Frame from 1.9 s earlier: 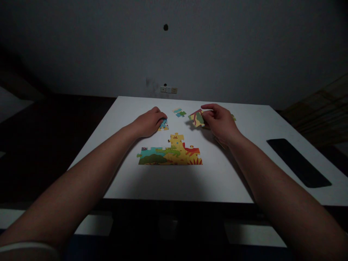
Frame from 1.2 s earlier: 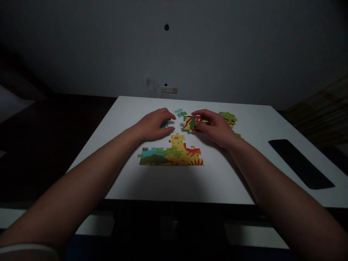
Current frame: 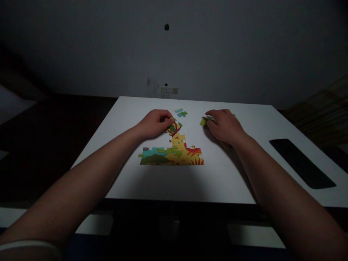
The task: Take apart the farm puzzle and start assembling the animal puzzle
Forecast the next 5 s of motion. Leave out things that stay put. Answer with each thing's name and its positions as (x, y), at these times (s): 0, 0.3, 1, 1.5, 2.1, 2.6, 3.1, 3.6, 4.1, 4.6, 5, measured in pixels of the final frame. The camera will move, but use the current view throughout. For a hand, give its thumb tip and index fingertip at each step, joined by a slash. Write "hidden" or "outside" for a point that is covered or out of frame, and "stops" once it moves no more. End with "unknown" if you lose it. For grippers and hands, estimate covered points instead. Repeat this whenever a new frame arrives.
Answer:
puzzle piece with red-brown tree: (174, 128) (171, 125) (174, 124) (174, 124) (173, 133) (170, 132) (166, 124) stops
puzzle piece with lion's face: (206, 122) (206, 123) (207, 122) (198, 122) (194, 132) (191, 132) (188, 135) (188, 135) (182, 133) (178, 135) (187, 132)
left hand: (174, 121)/(172, 124) (171, 118)/(168, 122) (174, 120)/(171, 121) (172, 118)/(171, 121) (171, 130)/(169, 126) (168, 127)/(168, 125) (163, 121)/(164, 120) stops
right hand: (208, 121)/(204, 115) (211, 119)/(209, 118) (205, 126)/(206, 113) (203, 118)/(199, 116) (195, 125)/(192, 122) (195, 125)/(193, 120) (194, 130)/(196, 131) (193, 130)/(195, 130) (191, 136)/(191, 134) (183, 141)/(176, 132) (193, 134)/(183, 125)

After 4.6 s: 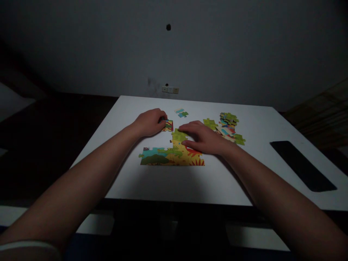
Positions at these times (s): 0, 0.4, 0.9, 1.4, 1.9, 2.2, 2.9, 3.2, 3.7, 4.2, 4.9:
puzzle piece with lion's face: (179, 136) (188, 132) (209, 124) (209, 139) stops
orange and yellow corner puzzle piece: (210, 125) (210, 125) (210, 125) (210, 125) (210, 125) (207, 122) (194, 126) (193, 127) (193, 126) (210, 153) (213, 156)
left hand: (165, 122)/(166, 120) (165, 122)/(166, 121) (165, 122)/(166, 121) (165, 122)/(165, 120) (165, 122)/(166, 121) (165, 122)/(166, 121) (165, 122)/(166, 121) (165, 122)/(166, 121) (166, 122)/(166, 121) (173, 126)/(168, 119) (178, 154)/(182, 139)
right hand: (183, 142)/(177, 132) (193, 135)/(184, 126) (201, 133)/(198, 122) (203, 142)/(198, 136) (210, 133)/(206, 130) (206, 128)/(200, 123) (202, 127)/(209, 131) (201, 123)/(199, 122) (192, 132)/(193, 122) (209, 156)/(201, 150) (204, 154)/(201, 150)

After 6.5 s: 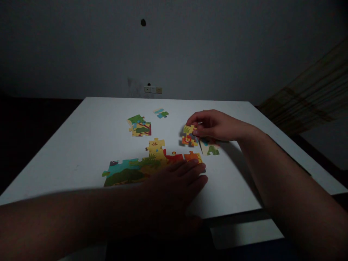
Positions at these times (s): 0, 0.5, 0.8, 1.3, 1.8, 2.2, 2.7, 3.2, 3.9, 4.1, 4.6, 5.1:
puzzle piece with lion's face: (190, 136) (185, 144) (185, 146) (188, 148) (189, 147) (187, 145) (187, 145) (187, 145) (186, 144) (186, 143) stops
left hand: (198, 223)/(210, 181) (206, 222)/(208, 179) (204, 224)/(213, 180) (203, 215)/(204, 190) (202, 214)/(202, 190) (202, 211)/(200, 187) (197, 203)/(196, 179) (198, 199)/(194, 183) (196, 197)/(194, 177) (194, 194)/(193, 178) (186, 190)/(191, 178) (188, 193)/(192, 180)
right hand: (190, 135)/(185, 129) (190, 147)/(181, 141) (189, 147)/(181, 141) (190, 149)/(182, 142) (190, 146)/(183, 142) (189, 143)/(184, 143) (189, 143)/(183, 142) (189, 144)/(182, 141) (188, 147)/(181, 142) (186, 142)/(182, 137) (217, 123)/(227, 122) (185, 126)/(184, 121)

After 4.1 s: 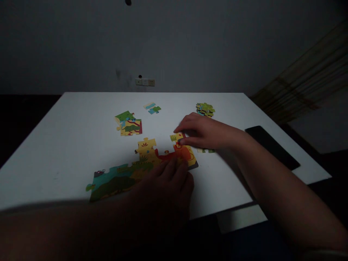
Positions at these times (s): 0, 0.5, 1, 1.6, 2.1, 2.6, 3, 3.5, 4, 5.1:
puzzle piece with lion's face: (179, 141) (186, 145) stops
left hand: (188, 194)/(187, 177) (181, 190)/(186, 177) (183, 193)/(187, 179) (176, 191)/(186, 179) (175, 186)/(182, 178) (178, 184)/(184, 173) stops
right hand: (180, 140)/(175, 135) (211, 118)/(221, 116) (178, 123)/(177, 117) (216, 112)/(227, 109) (267, 128)/(259, 117) (276, 150)/(264, 133) (273, 149)/(264, 136) (278, 152)/(267, 138) (283, 149)/(266, 141) (296, 166)/(273, 142)

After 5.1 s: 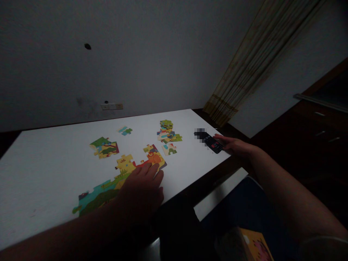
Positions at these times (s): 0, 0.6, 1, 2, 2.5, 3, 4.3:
cream puzzle piece with green bush: (170, 149) (170, 149) (170, 149) (166, 149) (156, 144) (148, 153) (142, 146)
left hand: (156, 187)/(160, 179) (157, 188)/(160, 180) (158, 189)/(160, 182) (170, 210)/(174, 181) stops
right hand: (225, 150)/(212, 138) (221, 145)/(214, 137) (187, 144)/(182, 138) (170, 154)/(163, 147) (152, 140)/(154, 139) (148, 152)/(145, 148) (162, 141)/(156, 132)

